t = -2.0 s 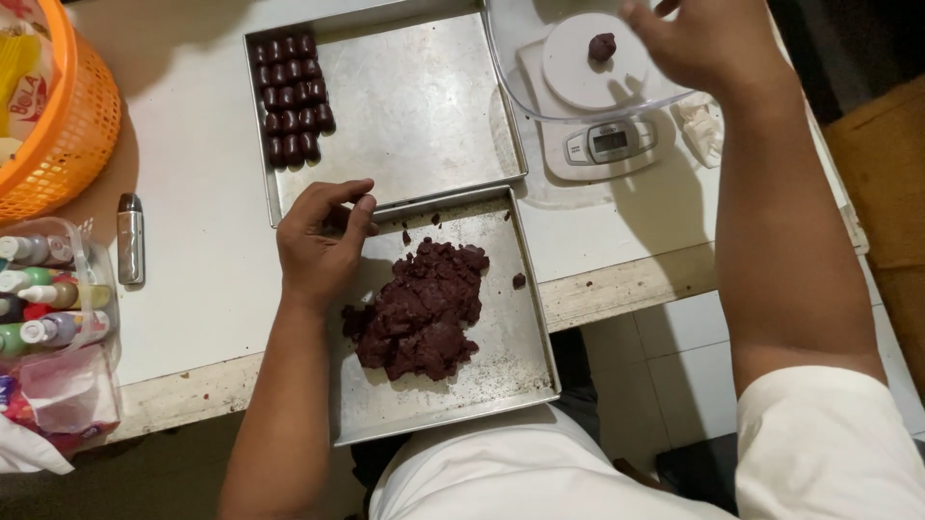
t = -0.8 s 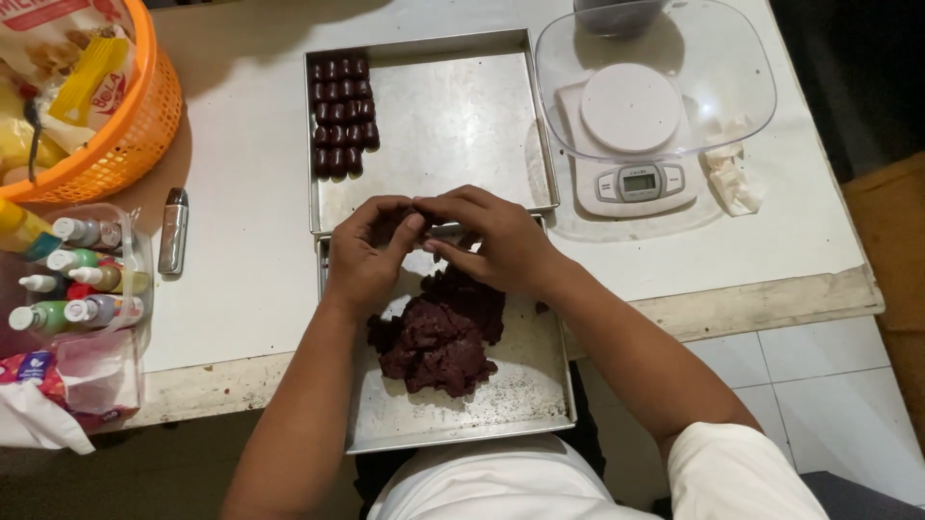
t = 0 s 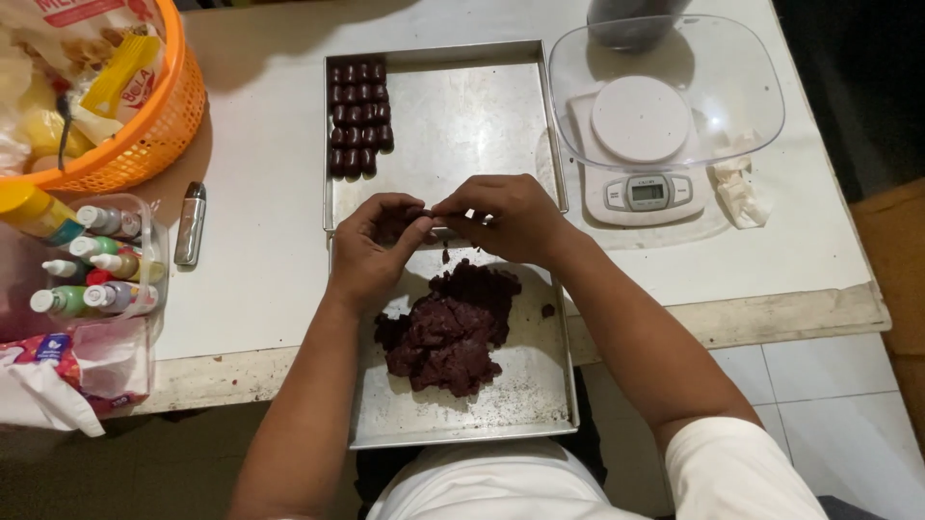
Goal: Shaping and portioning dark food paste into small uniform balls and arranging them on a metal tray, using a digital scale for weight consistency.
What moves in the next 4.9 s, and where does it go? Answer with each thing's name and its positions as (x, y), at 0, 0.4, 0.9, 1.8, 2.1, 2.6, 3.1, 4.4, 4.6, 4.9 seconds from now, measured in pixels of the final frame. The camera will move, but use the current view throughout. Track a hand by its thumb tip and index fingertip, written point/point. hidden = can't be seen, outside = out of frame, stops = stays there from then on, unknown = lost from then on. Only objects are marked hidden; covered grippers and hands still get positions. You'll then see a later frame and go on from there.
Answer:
left hand: (432, 221)/(424, 206) (427, 214)/(432, 202) (445, 228)/(437, 204) (352, 184)/(435, 139) (287, 179)/(373, 111) (326, 187)/(402, 126) (287, 185)/(366, 109) (328, 183)/(403, 128) (270, 185)/(341, 110) (282, 182)/(366, 107)
right hand: (442, 215)/(435, 211) (443, 247)/(455, 240) (446, 220)/(446, 216) (413, 273)/(383, 238) (413, 271)/(384, 219) (399, 302)/(361, 252) (419, 246)/(389, 200) (406, 304)/(357, 271) (416, 264)/(377, 234) (418, 247)/(383, 214)

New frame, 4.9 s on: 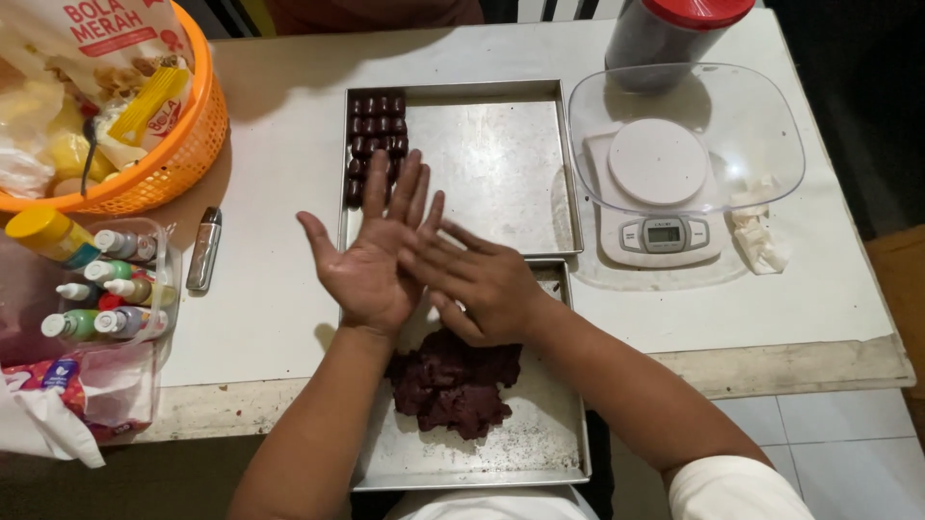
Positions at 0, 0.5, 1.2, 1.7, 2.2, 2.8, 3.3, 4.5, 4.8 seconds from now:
left hand: (294, 223)/(381, 150) (308, 219)/(376, 158) (307, 218)/(394, 157) (346, 217)/(440, 172) (327, 215)/(423, 161) (340, 220)/(434, 171) (298, 217)/(375, 146) (313, 217)/(398, 154) (311, 215)/(395, 153)
right hand: (430, 293)/(395, 258) (427, 351)/(373, 324) (440, 318)/(400, 293) (417, 331)/(378, 296) (442, 269)/(410, 227) (427, 295)/(392, 246) (433, 310)/(399, 264) (397, 329)/(353, 285) (399, 330)/(355, 292)

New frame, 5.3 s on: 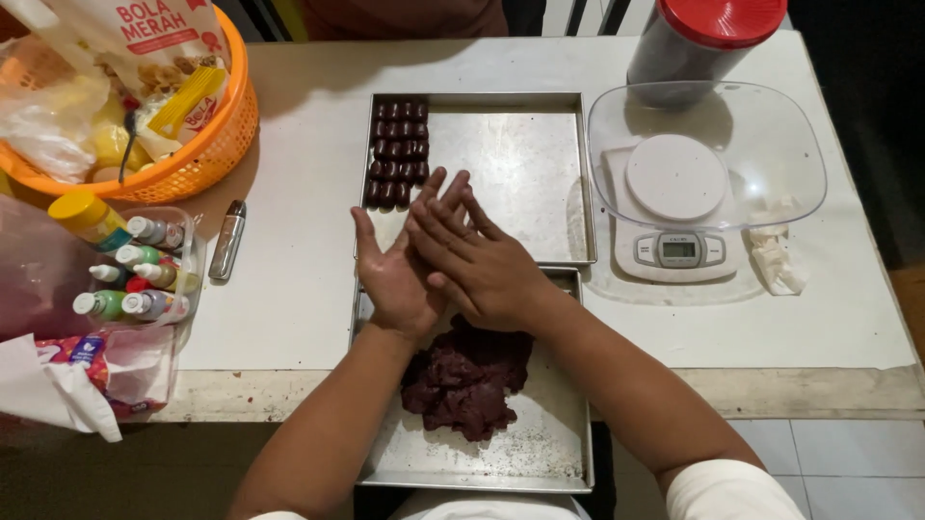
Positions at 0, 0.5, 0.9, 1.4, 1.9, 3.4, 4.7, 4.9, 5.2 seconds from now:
left hand: (347, 216)/(437, 171) (333, 219)/(416, 167) (348, 220)/(435, 175) (309, 210)/(382, 152) (347, 213)/(448, 167) (353, 210)/(448, 168) (376, 198)/(461, 176) (339, 197)/(417, 156) (340, 202)/(424, 157)
right hand: (427, 277)/(399, 228) (432, 270)/(406, 228) (440, 271)/(413, 236) (424, 335)/(380, 308) (427, 290)/(398, 258) (410, 335)/(380, 275) (441, 264)/(414, 224) (427, 328)/(379, 302) (424, 328)/(380, 298)

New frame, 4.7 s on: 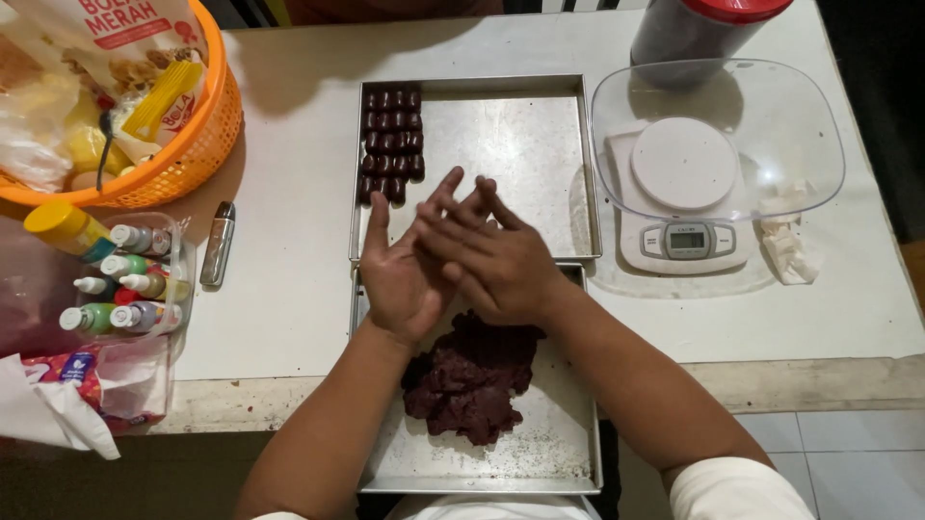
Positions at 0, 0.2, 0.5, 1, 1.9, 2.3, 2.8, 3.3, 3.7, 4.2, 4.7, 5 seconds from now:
small piece of dark paste: hidden hidden hidden (420, 243) (439, 255) (448, 261) hidden hidden hidden hidden hidden hidden
left hand: (367, 200)/(458, 171) (329, 201)/(409, 151) (329, 207)/(417, 153) (314, 212)/(399, 150) (369, 204)/(447, 172) (340, 212)/(436, 160) (302, 217)/(382, 146) (347, 212)/(437, 160) (316, 213)/(408, 155) (331, 215)/(450, 172) (335, 220)/(432, 160) (347, 218)/(439, 169)
right hand: (440, 269)/(410, 227) (428, 338)/(376, 314) (425, 338)/(377, 309) (437, 272)/(410, 228) (428, 269)/(406, 247) (433, 264)/(432, 247) (414, 330)/(394, 287) (418, 317)/(386, 258) (416, 337)/(379, 282) (420, 315)/(394, 250) (437, 275)/(414, 220) (425, 294)/(391, 252)

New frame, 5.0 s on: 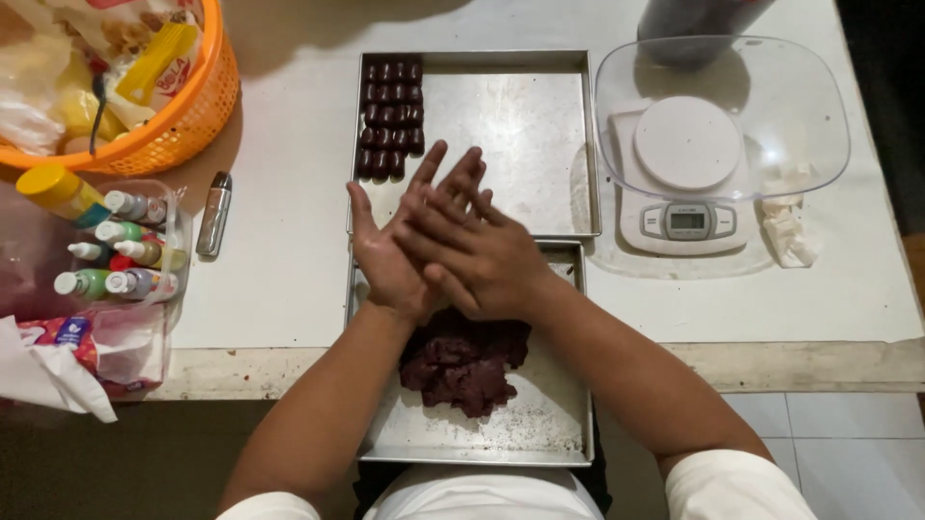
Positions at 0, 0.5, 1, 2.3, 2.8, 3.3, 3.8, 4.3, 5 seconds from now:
small piece of dark paste: hidden hidden (422, 225) (415, 209) (401, 222) (409, 230) (416, 238) (463, 211) (469, 209)
left hand: (344, 191)/(439, 144) (318, 182)/(415, 123) (326, 190)/(431, 137) (315, 185)/(408, 129) (318, 184)/(414, 131) (329, 178)/(431, 138) (354, 168)/(435, 146) (425, 183)/(470, 170) (463, 210)/(475, 194)
right hand: (422, 269)/(389, 226) (415, 286)/(381, 245) (432, 244)/(409, 194) (437, 241)/(413, 189) (417, 264)/(387, 220) (429, 292)/(391, 262) (428, 253)/(407, 218) (452, 223)/(458, 190) (453, 213)/(464, 189)

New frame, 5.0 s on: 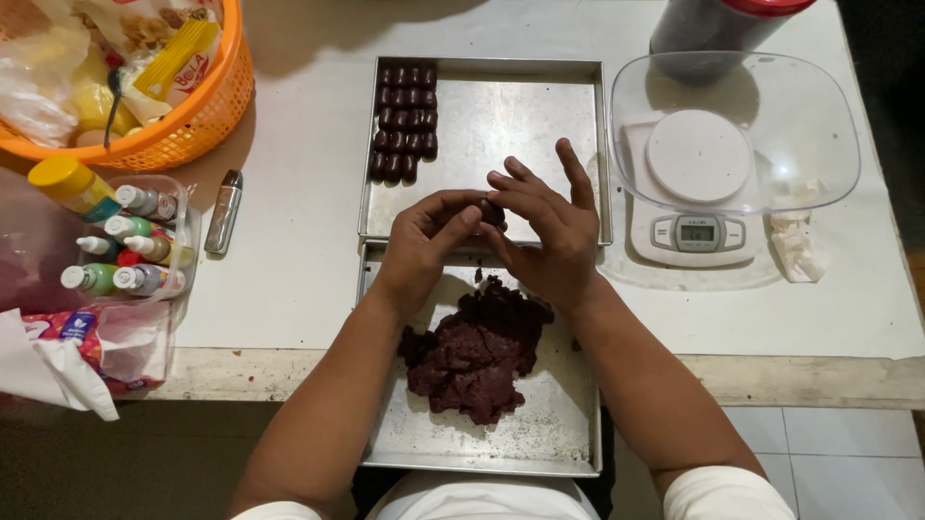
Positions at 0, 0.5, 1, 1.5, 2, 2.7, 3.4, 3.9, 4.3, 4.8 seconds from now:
small piece of dark paste: (491, 214) (494, 208) (476, 220) (459, 232) (443, 243) (470, 222) (431, 173) (426, 180) (424, 168) (426, 166)
left hand: (487, 214)/(498, 200) (482, 205)/(487, 185) (338, 183)/(429, 137) (338, 185)/(428, 136) (399, 176)/(472, 163) (353, 163)/(415, 138) (266, 199)/(291, 161) (284, 195)/(319, 166) (277, 199)/(320, 168) (277, 196)/(319, 167)
right hand: (475, 217)/(488, 194) (475, 214)/(486, 186) (434, 298)/(413, 260) (440, 278)/(414, 222) (448, 252)/(431, 217) (459, 238)/(461, 202) (424, 190)/(433, 161) (422, 198)/(429, 167) (421, 181)/(427, 157) (423, 179)/(423, 153)

